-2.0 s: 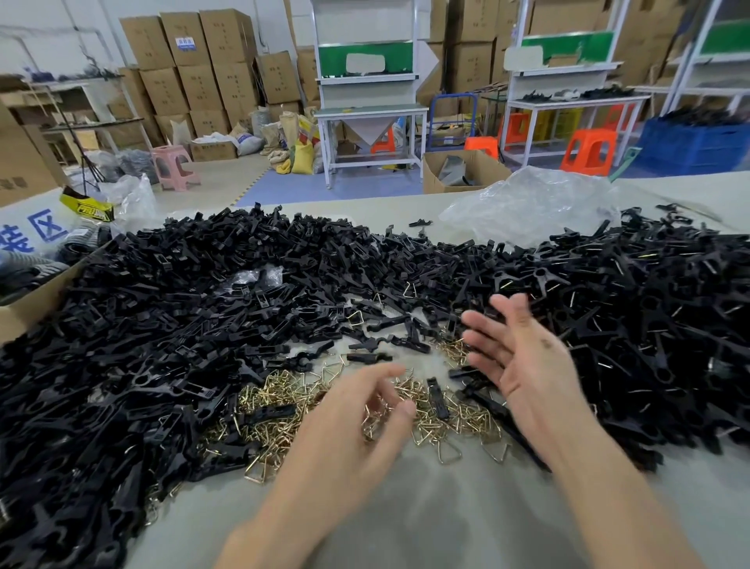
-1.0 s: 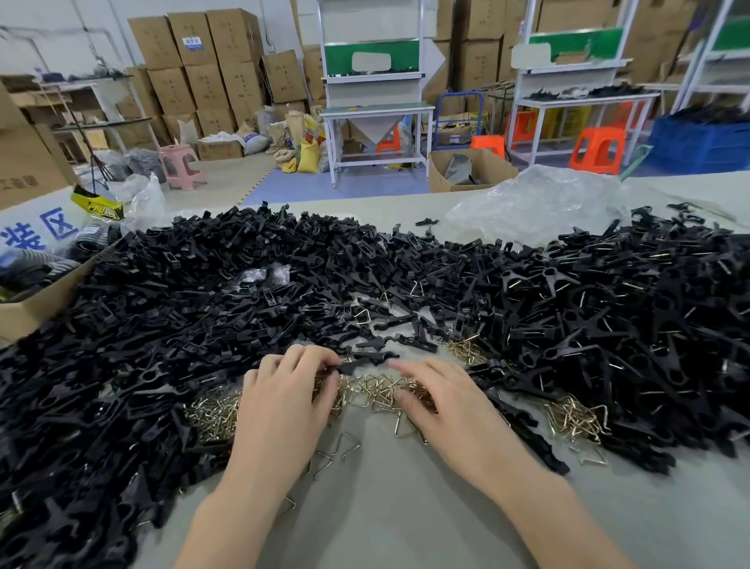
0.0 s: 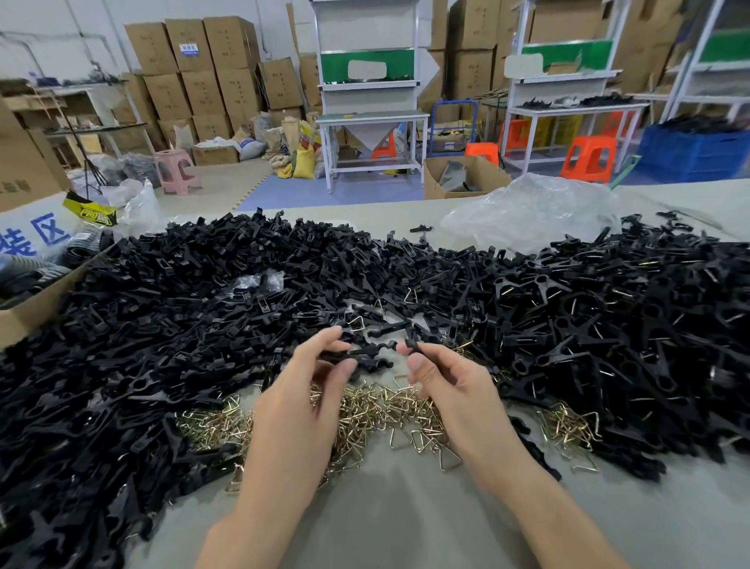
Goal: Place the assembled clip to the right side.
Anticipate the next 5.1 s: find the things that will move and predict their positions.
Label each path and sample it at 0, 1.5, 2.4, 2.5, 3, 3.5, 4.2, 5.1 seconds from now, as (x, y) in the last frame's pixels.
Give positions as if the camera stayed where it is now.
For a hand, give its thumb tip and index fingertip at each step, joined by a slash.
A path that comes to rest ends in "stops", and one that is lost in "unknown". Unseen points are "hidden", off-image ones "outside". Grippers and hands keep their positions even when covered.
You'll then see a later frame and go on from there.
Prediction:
black plastic clip half: (412, 347) (380, 368) (377, 389) (377, 394) (428, 352) (425, 355) (389, 370) (383, 373)
black plastic clip half: (343, 354) (365, 359) (371, 379) (372, 383) (426, 340) (421, 343) (384, 357) (381, 358)
brass wire spring: hidden hidden hidden hidden hidden (345, 362) (359, 358) (363, 364)
left hand: (352, 367)/(346, 329) (355, 356)/(373, 368) (369, 371)/(374, 387) (369, 366)/(384, 396) (379, 408)/(366, 381) (336, 362)/(340, 365) (347, 361)/(358, 370) (355, 365)/(364, 381)
right hand: (411, 357)/(398, 349) (376, 382)/(375, 363) (372, 400)/(365, 359) (375, 399)/(370, 370) (429, 348)/(430, 330) (424, 349)/(430, 330) (391, 376)/(394, 350) (384, 381)/(395, 354)

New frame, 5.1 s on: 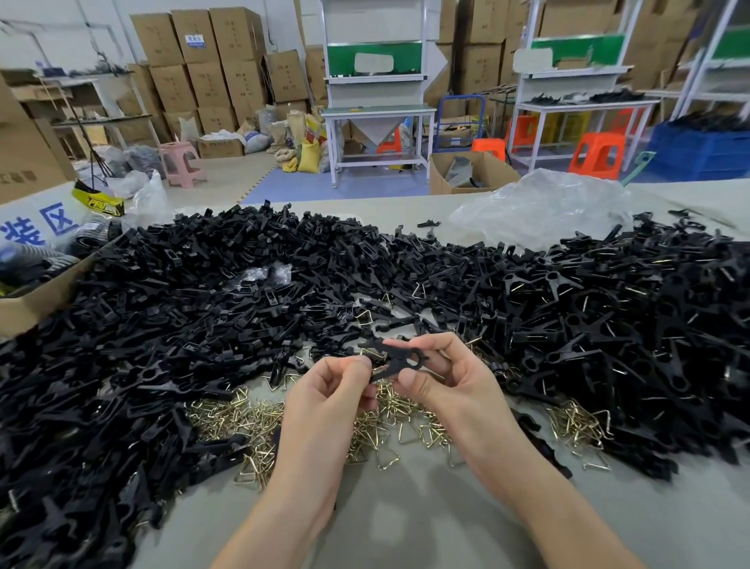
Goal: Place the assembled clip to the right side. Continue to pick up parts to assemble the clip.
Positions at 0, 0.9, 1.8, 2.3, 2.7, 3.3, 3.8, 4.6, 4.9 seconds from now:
black plastic clip half: (397, 366) (399, 374) (382, 404) (409, 368) hidden hidden hidden hidden hidden
black plastic clip half: (393, 352) (388, 359) (349, 387) (374, 366) hidden hidden hidden hidden hidden
left hand: (365, 358)/(375, 374) (403, 375)/(409, 377) (392, 366)/(398, 403) (411, 363)/(417, 370) (357, 348)/(362, 337) (307, 338)/(285, 308) (285, 314)/(275, 304) (286, 321)/(264, 341) (363, 339)/(341, 358)
right hand: (396, 375)/(407, 348) (398, 371)/(398, 347) (370, 402)/(372, 335) (382, 383)/(368, 361) (472, 316)/(449, 304) (426, 349)/(407, 337) (428, 355)/(407, 341) (423, 361)/(403, 344) (422, 348)/(406, 321)

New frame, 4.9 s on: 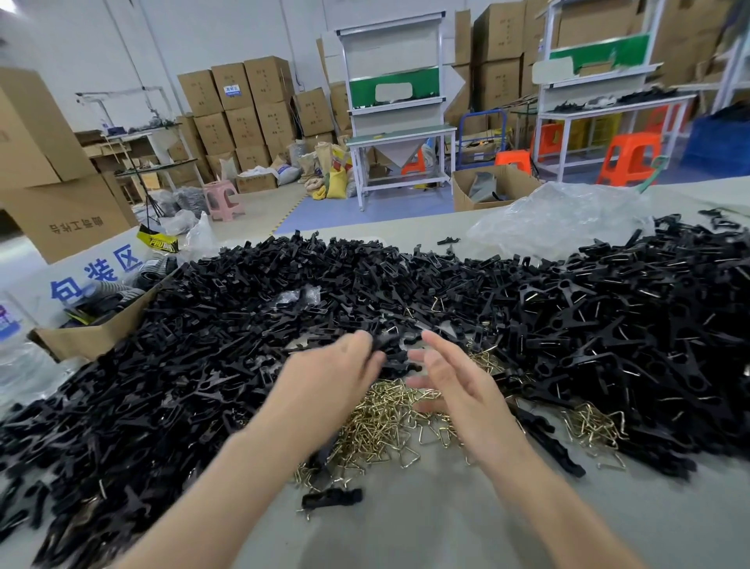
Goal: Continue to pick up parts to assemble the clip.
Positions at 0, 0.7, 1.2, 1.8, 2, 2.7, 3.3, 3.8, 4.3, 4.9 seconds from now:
black plastic clip half: (381, 344) (440, 365) (425, 368) (426, 362) (425, 362) (432, 370) (442, 364) (442, 365) (422, 383) (424, 381)
black plastic clip half: hidden hidden hidden (412, 359) (413, 358) (425, 358) (439, 353) (445, 351) (412, 374) (413, 372)
left hand: (379, 348)/(360, 365) (297, 340)/(286, 326) (353, 348)/(360, 320) (408, 375)/(411, 344) (413, 375)/(416, 357) (411, 380)/(414, 350) (389, 375)/(396, 380) (379, 363)/(384, 367) (385, 361)/(394, 371) (386, 367)/(393, 367)
right hand: (428, 353)/(418, 331) (446, 360)/(434, 335) (427, 367)/(419, 342) (419, 371)/(417, 341) (420, 368)/(418, 339) (428, 355)/(431, 340) (444, 355)/(441, 340) (446, 354)/(443, 339) (419, 361)/(412, 348) (424, 362)/(414, 348)

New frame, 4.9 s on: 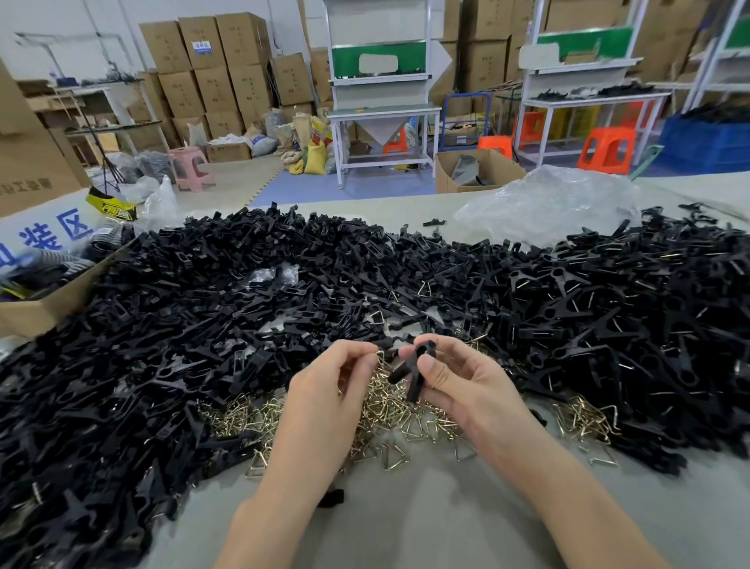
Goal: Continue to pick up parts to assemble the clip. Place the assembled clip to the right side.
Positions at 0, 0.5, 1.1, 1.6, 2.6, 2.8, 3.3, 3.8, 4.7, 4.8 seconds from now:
black plastic clip half: (418, 375) (427, 361) (426, 355) (428, 356) (398, 354) (399, 356) (397, 357) (398, 359) hidden hidden
black plastic clip half: (407, 365) (428, 346) (416, 343) (415, 344) (369, 386) (369, 387) (370, 377) (379, 380) hidden hidden
brass wire spring: (381, 354) (368, 347) (408, 360) (413, 358) hidden hidden hidden hidden hidden hidden
heap of brass wire springs: (375, 417) (375, 417) (375, 417) (375, 417) (375, 417) (375, 417) (375, 417) (375, 417) (332, 430) (329, 427)
black plastic clip half: (330, 499) (330, 499) (330, 499) (330, 499) (330, 499) hidden hidden hidden (315, 505) hidden
left hand: (374, 357)/(382, 358) (370, 353)/(376, 366) (406, 364)/(416, 371) (409, 363)/(427, 361) (402, 357)/(410, 389) (405, 355)/(420, 388) (401, 358)/(382, 398) (417, 363)/(418, 395) (362, 474)/(309, 398) (347, 447)/(292, 378)
right hand: (422, 356)/(407, 338) (434, 350)/(428, 330) (437, 350)/(428, 330) (436, 351)/(424, 330) (396, 376)/(367, 351) (395, 395)/(372, 353) (382, 407)/(372, 364) (395, 394)/(379, 361) (357, 442)/(376, 374) (357, 438)/(379, 368)

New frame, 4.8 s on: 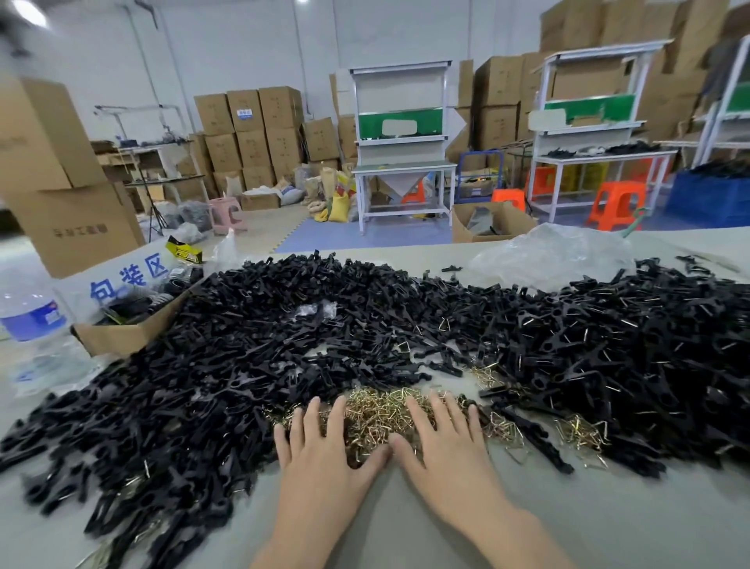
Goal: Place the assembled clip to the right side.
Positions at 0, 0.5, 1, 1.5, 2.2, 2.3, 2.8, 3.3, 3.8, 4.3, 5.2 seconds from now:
black plastic clip half: hidden hidden hidden (358, 388) (411, 365) (416, 370) (417, 349) (409, 361) (396, 355) (386, 359) (393, 363)
black plastic clip half: hidden hidden hidden hidden hidden hidden hidden hidden (356, 346) (376, 349) (386, 353)
heap of brass wire springs: (375, 420) (381, 392) (366, 397) (383, 404) stops
left hand: (386, 441)/(340, 390) (365, 364)/(350, 375) (337, 347)/(357, 379) (340, 347)/(342, 386) (339, 353)/(343, 391) unknown
right hand: (394, 434)/(409, 385) (371, 401)/(387, 353) (355, 402)/(348, 354) (367, 389)/(350, 379) (417, 371)/(407, 356) (421, 380)/(412, 369) (419, 349)/(417, 329) (402, 359)/(400, 339) (397, 353)/(399, 331) (381, 367)/(384, 338) (394, 364)/(398, 346)

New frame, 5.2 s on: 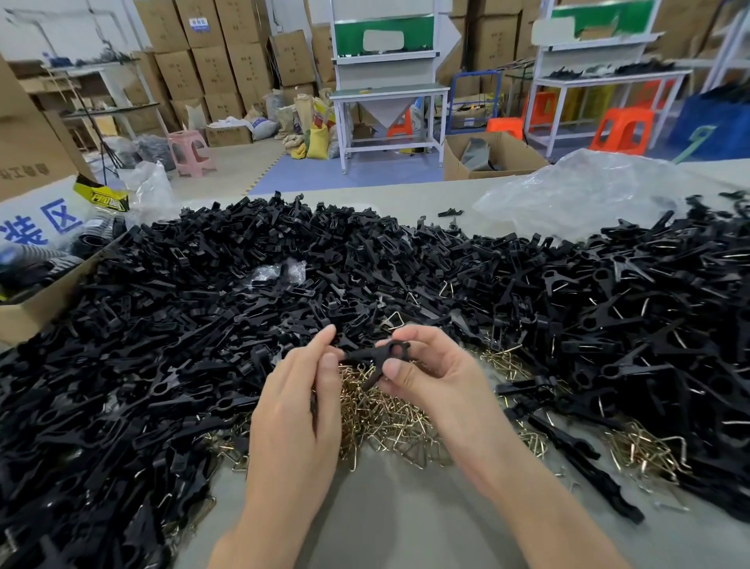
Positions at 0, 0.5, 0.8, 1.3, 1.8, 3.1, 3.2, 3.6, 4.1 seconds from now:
black plastic clip half: (380, 367) (415, 346) (413, 343) (380, 360) (378, 359) (361, 380) (363, 386) (354, 425) (342, 404)
black plastic clip half: (368, 353) (410, 332) (408, 329) (372, 348) (372, 347) (354, 362) (349, 368) (320, 402) (302, 395)
brass wire spring: hidden hidden (338, 356) (346, 357) (344, 350) (349, 373) hidden hidden hidden
left hand: (329, 361)/(335, 328) (370, 391)/(366, 382) (323, 356)/(331, 338) (341, 363)/(346, 352) (334, 352)/(339, 355) (349, 373)/(356, 385) (364, 387)/(384, 385) (377, 391)/(403, 400) (344, 357)/(360, 407)
right hand: (380, 367)/(386, 342) (414, 342)/(424, 323) (413, 342)/(422, 320) (386, 362)/(390, 336) (382, 362)/(386, 330) (363, 383)/(366, 358) (365, 383)/(359, 357) (358, 396)/(336, 375) (365, 363)/(324, 361)

